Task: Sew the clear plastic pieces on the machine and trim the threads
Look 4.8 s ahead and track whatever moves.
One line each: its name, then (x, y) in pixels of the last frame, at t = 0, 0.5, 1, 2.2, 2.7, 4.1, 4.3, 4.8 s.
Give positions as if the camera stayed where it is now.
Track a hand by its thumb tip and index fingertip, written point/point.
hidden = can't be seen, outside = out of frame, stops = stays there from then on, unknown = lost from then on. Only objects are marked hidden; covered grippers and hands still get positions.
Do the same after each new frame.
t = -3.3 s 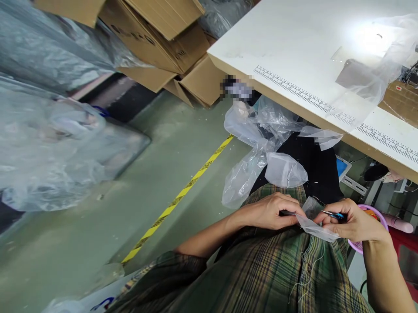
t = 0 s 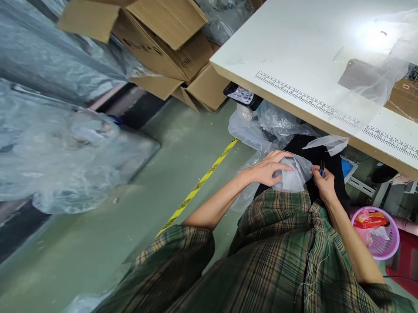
blue thread snips: (322, 170) (323, 167) (320, 178) (323, 183) (327, 182) hidden hidden hidden
clear plastic piece: (289, 177) (295, 207) (284, 207) stops
clear plastic piece: hidden (292, 172) (297, 182) (290, 189) (293, 188) (304, 187) (306, 187) (309, 191)
left hand: (281, 173)/(293, 172) (296, 217)/(294, 211) (302, 189)/(307, 169) (299, 187)/(297, 182) (311, 179)/(308, 173) (317, 179)/(313, 163) (314, 178)/(314, 161) (316, 179)/(316, 160)
right hand: (311, 166)/(310, 167) (310, 166)/(310, 169) (302, 176)/(301, 176) (306, 180)/(305, 176) (309, 179)/(310, 180) (326, 178)/(316, 188) (321, 180)/(314, 186) (328, 178)/(321, 188)

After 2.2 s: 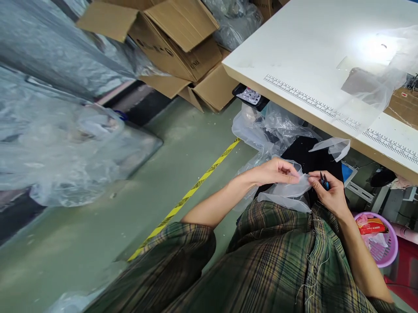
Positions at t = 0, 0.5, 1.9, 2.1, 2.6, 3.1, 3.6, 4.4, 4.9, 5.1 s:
blue thread snips: (324, 182) (326, 181) hidden hidden hidden outside outside outside stops
clear plastic piece: (293, 185) (295, 184) (305, 183) (306, 183) (309, 187) (308, 179) (310, 180) (310, 201) (308, 202) (286, 175)
left hand: (300, 185)/(298, 181) (312, 177)/(310, 172) (318, 177)/(315, 162) (315, 177)/(316, 160) (317, 178)/(318, 160) (320, 176)/(321, 158) (324, 179)/(327, 156) (317, 197)/(330, 165) (295, 200)/(308, 175) (286, 159)/(283, 141)
right hand: (308, 179)/(306, 176) (311, 177)/(311, 179) (327, 177)/(317, 187) (322, 179)/(315, 185) (329, 177)/(322, 187) outside/(404, 158) (326, 177)/(323, 189) (308, 199)/(303, 187) (315, 192)/(312, 196) (302, 171)/(305, 175)

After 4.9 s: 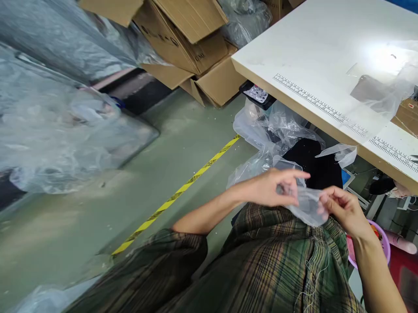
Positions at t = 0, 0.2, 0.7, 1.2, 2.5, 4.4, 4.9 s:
blue thread snips: (415, 158) (415, 158) (415, 158) (415, 158) (415, 158) (415, 158) outside
clear plastic piece: (287, 166) (287, 166) (285, 198) (288, 185) (296, 176) hidden hidden
clear plastic piece: (310, 206) (287, 176) (288, 177) (289, 176) (296, 171) hidden (320, 178)
left hand: (297, 203)/(311, 178) (289, 161)/(287, 142) (278, 200)/(275, 196) (285, 166)/(283, 164) (299, 159)/(298, 153) unknown
right hand: (317, 196)/(314, 200) (304, 174)/(306, 178) (299, 201)/(300, 200) (303, 184)/(308, 185) (300, 175)/(305, 174) outside outside/(416, 155)

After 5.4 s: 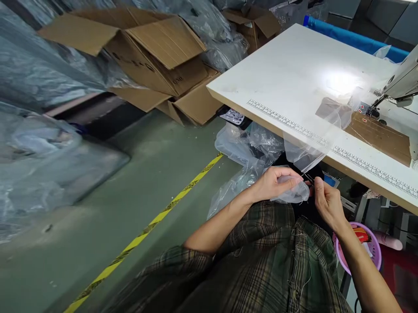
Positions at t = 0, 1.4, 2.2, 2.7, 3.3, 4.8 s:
blue thread snips: (311, 181) (322, 185) (319, 193) (320, 193) (309, 196) (301, 217)
clear plastic piece: (293, 191) (286, 194) (284, 198) (289, 196) (288, 202) (288, 231)
left hand: (303, 181)/(303, 183) (293, 183)/(290, 183) (300, 199)/(303, 191) (304, 195)/(302, 195) (301, 194)/(299, 195) (292, 236)/(292, 212)
right hand: (315, 178)/(308, 196) (311, 186)/(307, 190) (303, 195)/(305, 185) (304, 191)/(304, 195) (312, 196)/(303, 206) (284, 224)/(293, 228)

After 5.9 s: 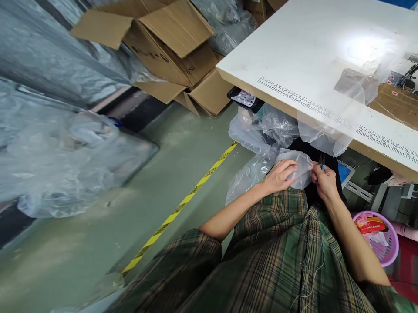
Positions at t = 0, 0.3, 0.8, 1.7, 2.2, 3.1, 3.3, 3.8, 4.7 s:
blue thread snips: (323, 165) (326, 164) (322, 168) (317, 159) (330, 171) (356, 170) (348, 183) (370, 188) (359, 183)
clear plastic piece: (295, 171) (296, 175) (295, 172) (290, 165) (293, 162) (290, 159) stops
clear plastic piece: (296, 165) (298, 163) (292, 153) (262, 140) hidden hidden hidden hidden hidden
clear plastic piece: (324, 133) (324, 133) (324, 133) (324, 133) (324, 133) (322, 143) (320, 155) (333, 195) (324, 190)
left hand: (299, 180)/(299, 171) (293, 159)/(295, 161) (288, 142)/(287, 148) (258, 132)/(261, 138) (298, 176)/(303, 174) (300, 147)/(299, 147) (304, 158)/(304, 147) (349, 183)/(346, 182) (342, 175)/(340, 160)
right hand: (311, 161)/(312, 164) (313, 159)/(314, 163) (310, 164)/(315, 166) (307, 153)/(308, 165) (326, 163)/(318, 164) (341, 158)/(331, 163) (323, 179)/(321, 187) (351, 192)/(342, 185) (341, 177)/(334, 182)

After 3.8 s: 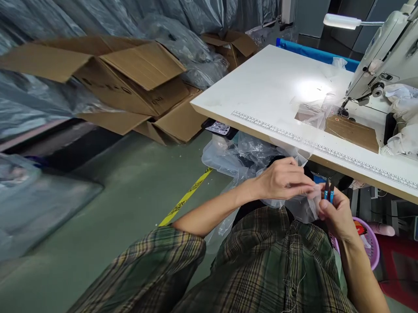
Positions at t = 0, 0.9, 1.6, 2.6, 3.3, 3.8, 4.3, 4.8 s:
blue thread snips: (329, 191) (323, 189) hidden hidden (316, 212) (301, 209) (291, 185) (290, 187)
clear plastic piece: (304, 203) (298, 202) (299, 193) (303, 196) (303, 213) (278, 202) (275, 200) (273, 199)
left hand: (313, 190)/(313, 191) (308, 185)/(306, 172) (302, 186)/(306, 169) (303, 190)/(307, 170) (298, 185)/(302, 197) (287, 191)/(287, 195) (287, 185)/(286, 186) (288, 186)/(284, 189)
right hand: (315, 198)/(311, 193) (308, 187)/(305, 193) (307, 187)/(306, 198) (312, 186)/(309, 199) (302, 214)/(305, 218) (289, 214)/(291, 217) (294, 182)/(289, 197) (290, 184)/(286, 195)

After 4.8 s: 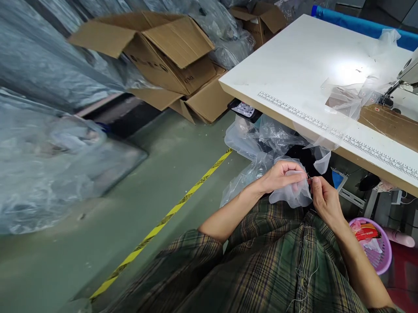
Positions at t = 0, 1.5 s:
blue thread snips: (310, 179) (346, 199)
chain of clear plastic pieces: (346, 103) (326, 155)
left hand: (311, 178)/(303, 180) (338, 182)/(333, 184)
right hand: (312, 176)/(305, 186) (326, 194)/(325, 201)

